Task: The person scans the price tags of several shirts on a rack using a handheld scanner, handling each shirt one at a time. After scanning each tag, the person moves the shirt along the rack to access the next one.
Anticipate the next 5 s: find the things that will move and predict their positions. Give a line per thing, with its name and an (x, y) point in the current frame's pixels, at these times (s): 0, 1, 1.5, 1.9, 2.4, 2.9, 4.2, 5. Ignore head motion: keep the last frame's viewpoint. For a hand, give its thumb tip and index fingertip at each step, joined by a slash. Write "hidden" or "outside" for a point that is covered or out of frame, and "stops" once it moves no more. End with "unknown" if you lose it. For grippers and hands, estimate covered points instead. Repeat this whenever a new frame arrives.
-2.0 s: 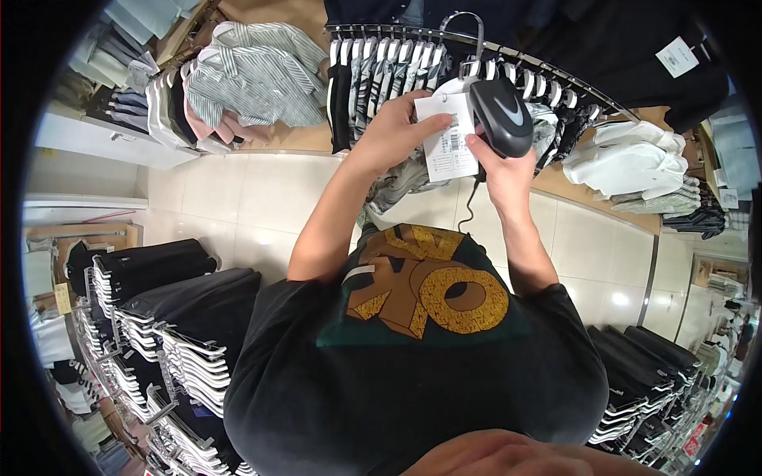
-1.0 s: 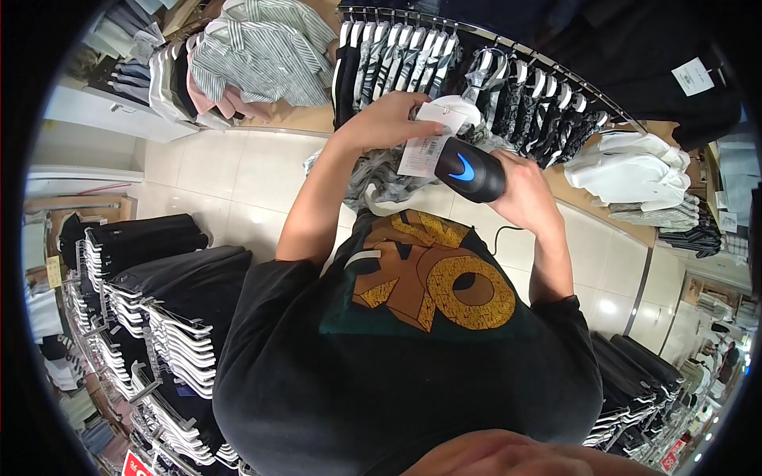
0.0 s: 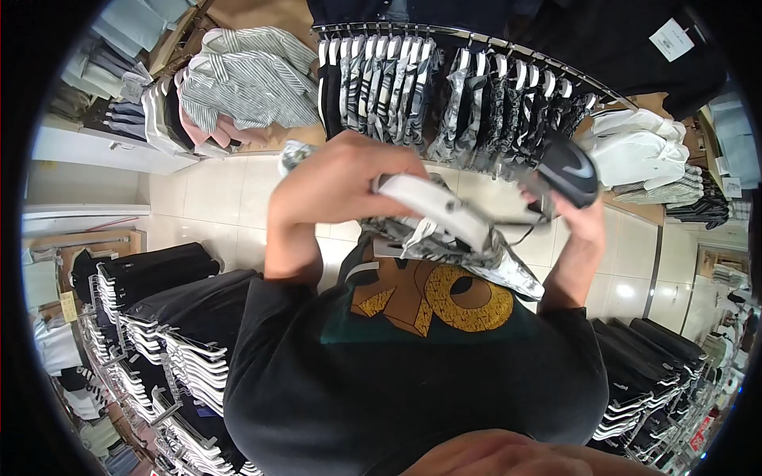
black handheld barcode scanner: (567, 171) (470, 77) (461, 78) (425, 71) (443, 86) (606, 99) (454, 92) (394, 113)
grey-green patterned shirt on hanger: (435, 236) (448, 121) (431, 98) hidden hidden hidden hidden hidden
blue-grey geometric striped shirt on hanger: hidden hidden (412, 81) (408, 91) (422, 104) (497, 134) (327, 87) (339, 174)
left hand: (417, 213)/(423, 186) (439, 65)/(446, 54) (413, 61)/(419, 54) (399, 69)/(406, 61) (397, 72)/(395, 60) (477, 70)/(455, 48) (298, 20)/(299, 21) (349, 119)/(356, 117)
right hand: (545, 199)/(541, 159) (450, 93)/(455, 89) (446, 86)/(455, 83) (417, 78)/(428, 67) (431, 98)/(447, 84) (580, 117)/(590, 101) (406, 116)/(435, 76) (366, 139)/(370, 124)

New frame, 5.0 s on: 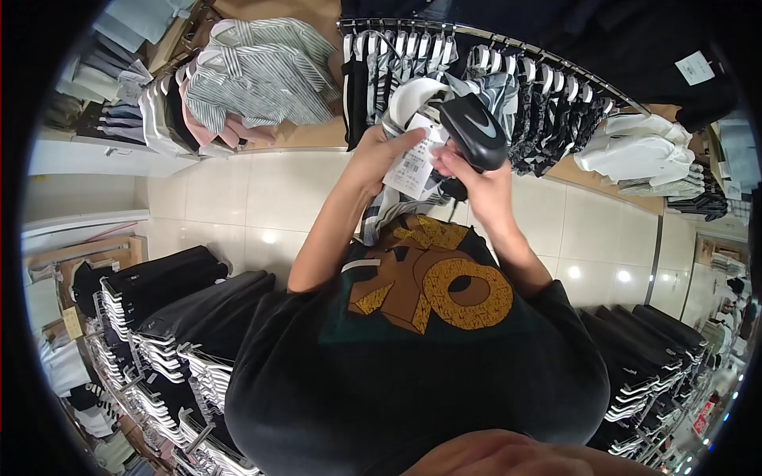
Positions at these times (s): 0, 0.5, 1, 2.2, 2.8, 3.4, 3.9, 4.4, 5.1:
black handheld barcode scanner: (474, 132) (456, 185) (460, 185) (537, 160) (539, 193) (501, 101) (475, 76) (439, 68) (428, 65)
blue-grey geometric striped shirt on hanger: (411, 190) (442, 110) (423, 88) (420, 105) (416, 171) (472, 141) (452, 99) hidden hidden
left hand: (422, 133)/(424, 129) (413, 128)/(416, 125) (414, 129)/(409, 131) (402, 139)/(391, 133) (457, 141)/(453, 111) (475, 79)/(471, 62) (435, 70)/(428, 54) (418, 74)/(422, 62) (410, 85)/(413, 76)
right hand: (446, 158)/(447, 141) (449, 211)/(454, 201) (447, 211)/(450, 213) (508, 173)/(513, 167) (517, 233)/(533, 178) (485, 118)/(488, 108) (459, 82)/(465, 80) (433, 79)/(440, 70) (422, 71)/(438, 59)

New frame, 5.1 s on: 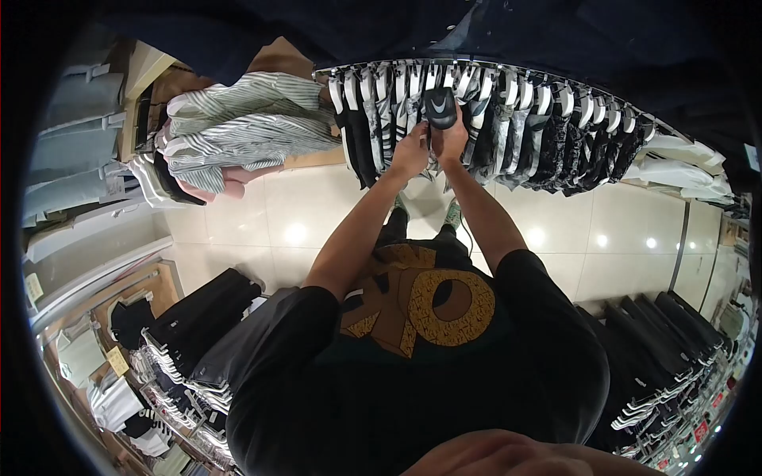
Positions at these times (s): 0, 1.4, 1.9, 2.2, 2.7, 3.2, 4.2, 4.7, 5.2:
black handheld barcode scanner: (441, 108) (486, 317) (373, 371) (380, 375) (382, 352) (434, 353) (392, 331) (409, 326) (475, 387)
white shirt with black print on hanger: (431, 149) (429, 343) (362, 332) (352, 334) (346, 335) (331, 340) (317, 315) (316, 318) (373, 391)
left hand: (421, 139)/(423, 122) (390, 299)/(358, 245) (341, 318)/(348, 273) (341, 321)/(344, 291) (337, 331)/(347, 296) (316, 339)/(318, 302) (310, 314)/(302, 288) (315, 319)/(302, 291) (345, 413)/(343, 385)
right hand: (434, 117)/(453, 100) (442, 331)/(470, 290) (386, 360)/(380, 358) (375, 372)/(378, 363) (372, 341)/(370, 336) (392, 356)/(419, 325) (396, 354)/(399, 337) (410, 349)/(412, 331) (451, 405)/(456, 368)

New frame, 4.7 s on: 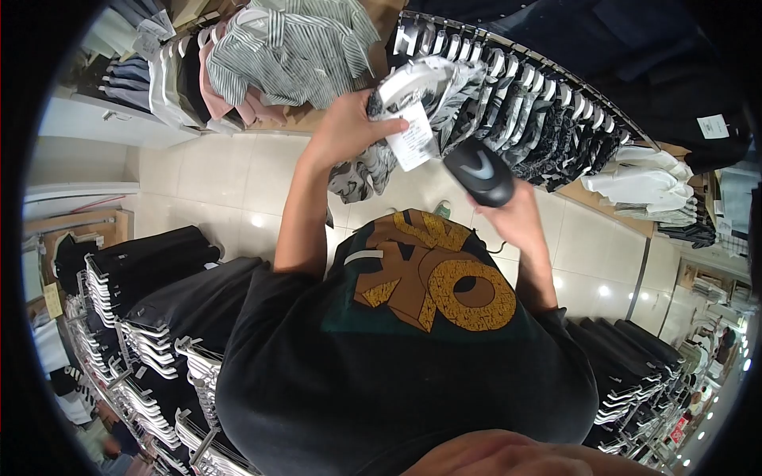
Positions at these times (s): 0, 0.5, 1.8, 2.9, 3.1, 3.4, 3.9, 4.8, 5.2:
black handheld barcode scanner: (479, 171) (562, 198) (500, 78) (465, 71) (478, 81) (540, 129) (620, 188) (524, 126) (516, 128)
white shirt with black print on hanger: (405, 125) (455, 214) (483, 108) (481, 92) hidden hidden hidden hidden hidden
grey mottled shirt on hanger: hidden hidden hidden (456, 99) (464, 109) (503, 135) (494, 110) (444, 92) (434, 83)
left hand: (405, 124)/(387, 109) (443, 208)/(444, 170) (488, 63)/(489, 58) (455, 97)/(464, 89) (453, 95)/(456, 86) (490, 76)/(487, 33) (463, 8)/outside outside outside
right hand: (473, 203)/(478, 182) (541, 229)/(538, 189) (486, 84)/(489, 81) (459, 77)/(468, 74) (468, 89)/(478, 85) (529, 150)/(537, 123) (582, 161)/(611, 151) (484, 118)/(498, 111) (473, 113)/(502, 105)

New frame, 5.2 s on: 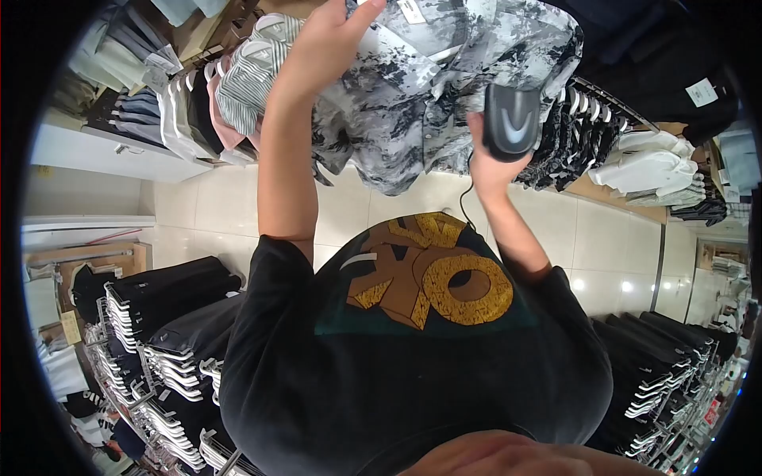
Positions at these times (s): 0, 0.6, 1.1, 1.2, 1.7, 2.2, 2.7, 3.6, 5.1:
black handheld barcode scanner: (510, 121) (517, 109) (519, 100) (517, 101) (499, 117) (600, 162) (546, 182) (481, 75) (437, 87)
grey mottled shirt on hanger: (429, 89) (402, 96) (395, 110) (392, 107) (404, 104) (403, 162) (462, 192) (470, 128) (443, 108)
left hand: outside outside (354, 29)/(351, 25) (348, 30)/(351, 29) (362, 30)/(361, 27) (406, 150)/(398, 131) (493, 153)/(484, 124) (463, 78)/(461, 71) (418, 104)/(406, 97)
right hand: (469, 113)/(493, 102) (467, 113)/(496, 93) (468, 118)/(493, 88) (466, 121)/(490, 91) (451, 139)/(475, 105) (564, 174)/(584, 135) (515, 213)/(532, 172) (467, 88)/(469, 82) (426, 97)/(434, 92)

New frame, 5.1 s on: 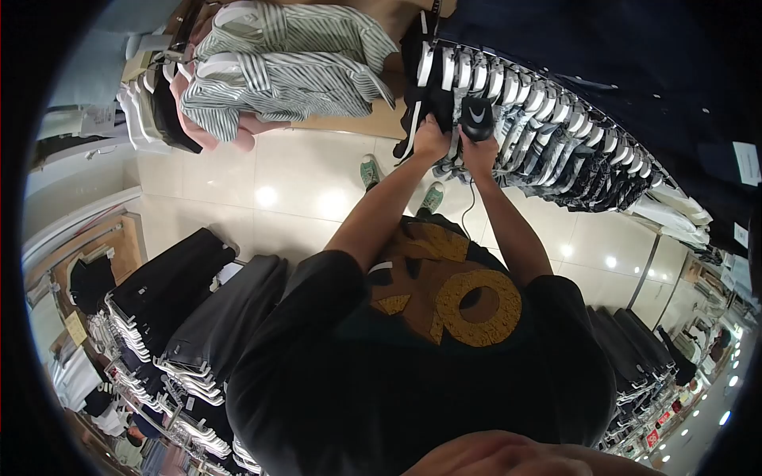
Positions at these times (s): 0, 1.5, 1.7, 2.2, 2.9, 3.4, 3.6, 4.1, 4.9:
black handheld barcode scanner: (476, 118) (661, 280) (674, 403) (617, 440) (537, 345) (504, 294) (470, 299) (461, 303) (568, 320)
black polo shirt on hanger: (439, 113) (556, 368) (502, 399) (421, 408) (441, 434) (422, 372) (414, 361) (407, 356) (390, 394)
left hand: (446, 129)/(433, 115) (580, 205)/(581, 173) (596, 238)/(568, 190) (509, 280)/(463, 216) (467, 272)/(457, 248) (443, 262)/(446, 229) (436, 253)/(438, 218) (429, 250)/(428, 217) (410, 306)/(392, 283)
right hand: (460, 129)/(470, 122) (628, 298)/(652, 273) (661, 372)/(681, 367) (606, 420)/(630, 410) (491, 350)/(523, 321) (469, 312)/(484, 293) (447, 319)/(455, 312) (438, 324)/(446, 319) (534, 322)/(549, 307)

